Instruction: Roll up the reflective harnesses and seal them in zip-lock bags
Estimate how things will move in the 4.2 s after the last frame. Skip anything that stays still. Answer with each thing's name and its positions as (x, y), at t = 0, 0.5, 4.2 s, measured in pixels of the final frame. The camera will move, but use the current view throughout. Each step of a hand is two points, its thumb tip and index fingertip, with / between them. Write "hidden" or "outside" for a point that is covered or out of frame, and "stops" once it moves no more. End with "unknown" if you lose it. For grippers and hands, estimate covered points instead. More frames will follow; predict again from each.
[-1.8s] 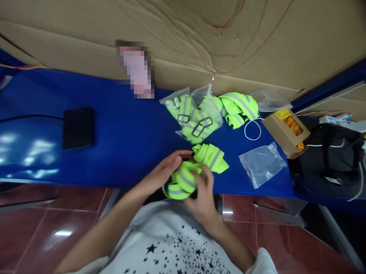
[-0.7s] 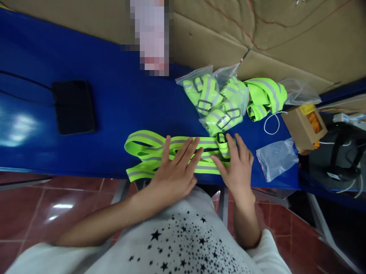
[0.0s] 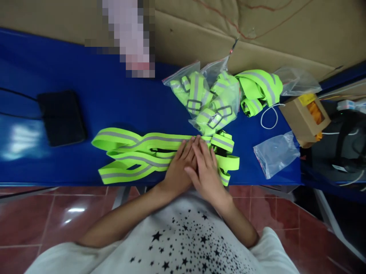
neon yellow reflective harness: (166, 156) (166, 156) (209, 149)
left hand: (202, 164)/(208, 142) (192, 160)/(197, 140) (152, 150)/(177, 121)
right hand: (186, 172)/(189, 147) (232, 153)/(246, 141) (268, 163)/(275, 139)

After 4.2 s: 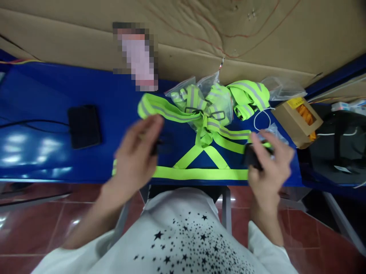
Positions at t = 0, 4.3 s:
neon yellow reflective harness: (197, 145) (194, 101)
left hand: (152, 147)/(168, 120) (201, 103)/(220, 92)
right hand: (254, 158)/(252, 134) (219, 71)/(213, 42)

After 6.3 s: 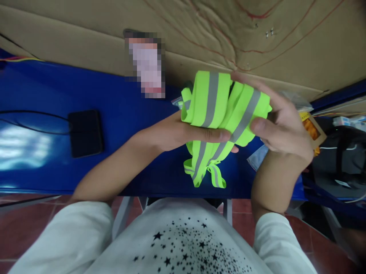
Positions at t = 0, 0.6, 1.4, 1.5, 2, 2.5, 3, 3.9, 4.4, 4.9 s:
neon yellow reflective harness: (220, 118) (222, 127) (217, 125) (218, 125) (221, 122) (201, 144) (187, 147) (200, 142) (195, 149) (192, 140)
left hand: (235, 139)/(242, 130) (210, 94)/(233, 113) (219, 124)/(229, 117) (218, 123)/(230, 119) (226, 132)/(235, 129) (192, 123)/(213, 130) (190, 141)/(199, 124) (198, 160)/(210, 138) (176, 142)/(202, 139) (190, 152)/(193, 123)
right hand: (249, 131)/(238, 78) (249, 128)/(230, 104) (219, 119)/(215, 99) (218, 120)/(215, 102) (225, 123)/(222, 97) (212, 127)/(204, 109) (195, 158)/(189, 139) (201, 148)/(212, 128) (200, 160)/(200, 151) (205, 142)/(206, 118)

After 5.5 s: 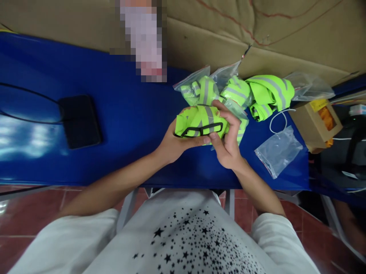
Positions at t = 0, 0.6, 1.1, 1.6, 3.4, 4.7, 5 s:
neon yellow reflective harness: (200, 124) (205, 131) (224, 172) (223, 159) (212, 138) (216, 155) (207, 166)
clear zip-lock bag: (278, 151) (282, 147) (250, 145) (262, 143) (245, 152) (234, 158) (240, 160)
left hand: (211, 141)/(204, 115) (213, 144)/(208, 121) (217, 189)/(231, 159) (222, 175)/(225, 148) (217, 152)/(209, 126) (214, 170)/(224, 145) (212, 165)/(230, 154)
right hand: (212, 135)/(216, 114) (257, 157)/(268, 144) (233, 161)/(231, 158) (243, 160)/(244, 153) (225, 172)/(248, 153) (221, 173)/(233, 130) (199, 180)/(206, 146)

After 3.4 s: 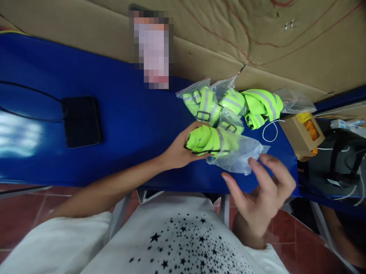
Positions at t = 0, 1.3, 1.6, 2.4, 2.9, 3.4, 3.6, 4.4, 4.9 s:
neon yellow reflective harness: (210, 142) (214, 158) (206, 168) (211, 171) (210, 172) (206, 159) (201, 158) (192, 161) (185, 169)
clear zip-lock bag: (240, 155) (230, 160) (235, 162) (225, 175) (213, 175) (205, 165) (199, 161) (189, 157) (182, 164)
left hand: (215, 155)/(209, 131) (211, 172)/(221, 149) (210, 168)/(227, 158) (203, 180)/(223, 165) (197, 174)/(215, 166) (209, 185)/(219, 149) (200, 185)/(216, 145) (192, 135)/(203, 133) (198, 155)/(194, 157)
right hand: (222, 174)/(243, 154) (218, 174)/(231, 134) (197, 182)/(206, 148) (199, 183)/(219, 142) (192, 181)/(207, 153) (202, 172)/(214, 145) (216, 166)/(217, 138) (210, 144)/(215, 143) (189, 146)/(186, 138)

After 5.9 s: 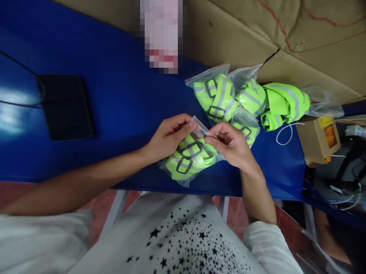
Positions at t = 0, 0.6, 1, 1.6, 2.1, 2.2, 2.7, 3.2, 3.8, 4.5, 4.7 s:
neon yellow reflective harness: (190, 156) (184, 144) (185, 146) (188, 141) (191, 144) (191, 145) (192, 148) (191, 153) (191, 157) (193, 154) (193, 154)
clear zip-lock bag: (192, 152) (187, 136) (188, 137) (191, 133) (194, 137) (194, 138) (196, 142) (193, 147) (193, 152) (194, 150) (194, 150)
left hand: (200, 123)/(198, 133) (175, 97)/(182, 115) (194, 114)/(194, 118) (187, 104)/(193, 110) (186, 107)/(198, 110) (185, 108)/(198, 111) (190, 115)/(204, 113) (196, 120)/(209, 119) (199, 127)/(211, 124) (195, 118)/(201, 127) (196, 120)/(197, 123)
right hand: (204, 140)/(210, 139) (214, 131)/(220, 137) (217, 130)/(222, 134) (223, 126)/(223, 127) (219, 128)/(223, 128) (220, 130)/(223, 130) (218, 133)/(221, 133) (216, 138)/(217, 139) (212, 139)/(214, 141) (212, 135)/(212, 135) (213, 134)/(213, 137)

